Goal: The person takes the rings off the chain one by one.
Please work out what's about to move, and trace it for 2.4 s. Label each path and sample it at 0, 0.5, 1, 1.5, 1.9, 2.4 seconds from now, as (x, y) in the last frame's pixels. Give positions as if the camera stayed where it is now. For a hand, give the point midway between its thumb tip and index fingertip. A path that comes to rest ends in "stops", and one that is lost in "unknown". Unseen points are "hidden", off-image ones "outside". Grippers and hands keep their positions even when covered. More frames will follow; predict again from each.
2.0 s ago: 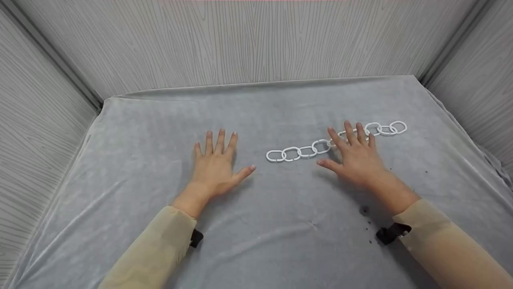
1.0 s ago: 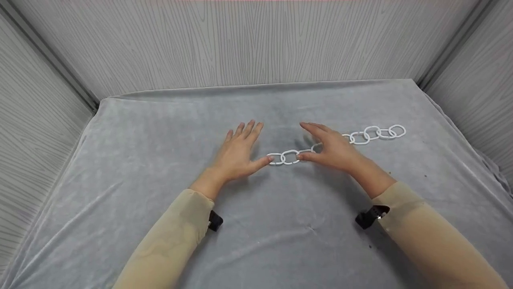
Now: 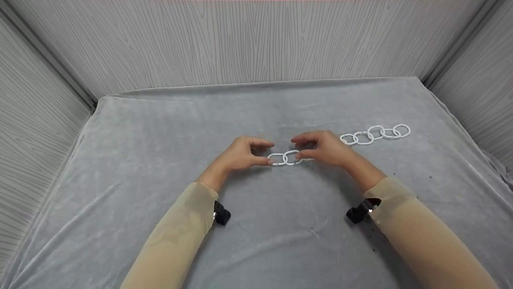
left hand: (270, 150) (271, 156) stops

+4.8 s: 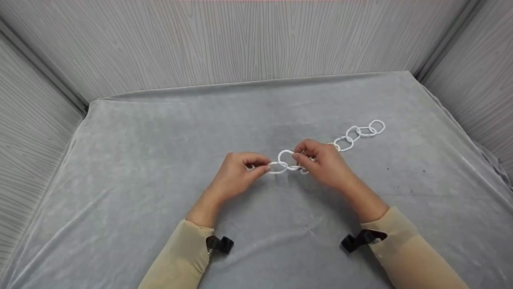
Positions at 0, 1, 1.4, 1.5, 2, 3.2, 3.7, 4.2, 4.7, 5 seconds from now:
white plastic oval ring: (277, 168) (275, 166) (275, 167) (276, 167) (277, 167) (276, 169) (277, 172) (262, 160) (245, 148) (242, 144)
left hand: (268, 162) (266, 160) (271, 161) (272, 161) (277, 161) (278, 163) (276, 163) (255, 150) (237, 140) (233, 137)

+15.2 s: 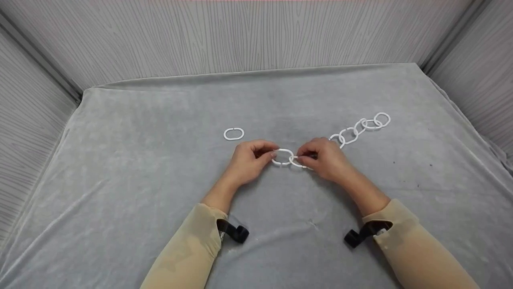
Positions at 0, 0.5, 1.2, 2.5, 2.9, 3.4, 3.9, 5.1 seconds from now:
right hand: (294, 154) (295, 151) (294, 145) stops

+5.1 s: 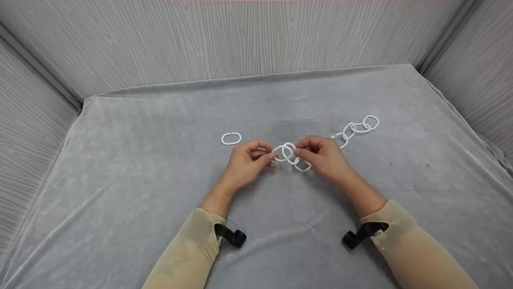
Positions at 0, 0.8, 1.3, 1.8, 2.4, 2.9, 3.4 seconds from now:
white plastic oval ring: (282, 153) (278, 150) (274, 144) (255, 128) (218, 118) (206, 126) (206, 133)
left hand: (271, 151) (269, 148) (264, 141) (245, 127) (206, 117) (195, 123) (195, 129)

